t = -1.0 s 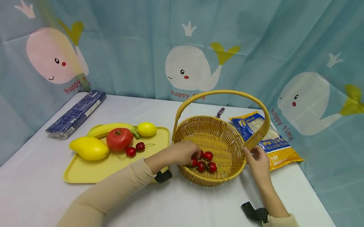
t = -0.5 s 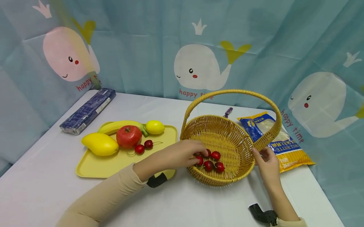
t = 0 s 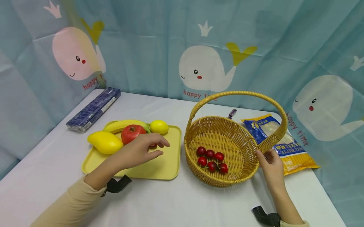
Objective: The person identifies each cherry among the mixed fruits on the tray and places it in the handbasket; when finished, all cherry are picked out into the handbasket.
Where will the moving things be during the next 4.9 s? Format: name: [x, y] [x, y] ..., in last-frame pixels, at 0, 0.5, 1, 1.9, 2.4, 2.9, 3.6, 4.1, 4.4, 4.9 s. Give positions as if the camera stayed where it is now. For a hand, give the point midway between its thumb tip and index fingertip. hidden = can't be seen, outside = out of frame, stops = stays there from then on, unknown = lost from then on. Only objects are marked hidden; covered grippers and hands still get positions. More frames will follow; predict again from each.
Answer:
red cherry: [144, 148] [144, 148] [144, 149] [145, 153] [164, 148] [212, 153] [239, 151] [236, 156] [231, 163] [228, 162]
left hand: [162, 152] [142, 149] [141, 151] [143, 155] [162, 151] [212, 156] [237, 155] [228, 163] [228, 167] [236, 161]

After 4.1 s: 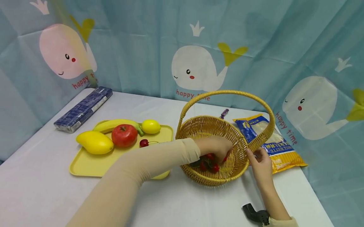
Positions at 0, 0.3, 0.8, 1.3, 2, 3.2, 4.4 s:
red cherry: [227, 155] [222, 162] [219, 161] stops
dark red cherry: [144, 143] [144, 143] [144, 143] [144, 143] [144, 143] [149, 144] [200, 149]
left hand: [219, 162] [219, 166] [227, 160] [196, 150] [147, 140] [147, 145] [199, 150]

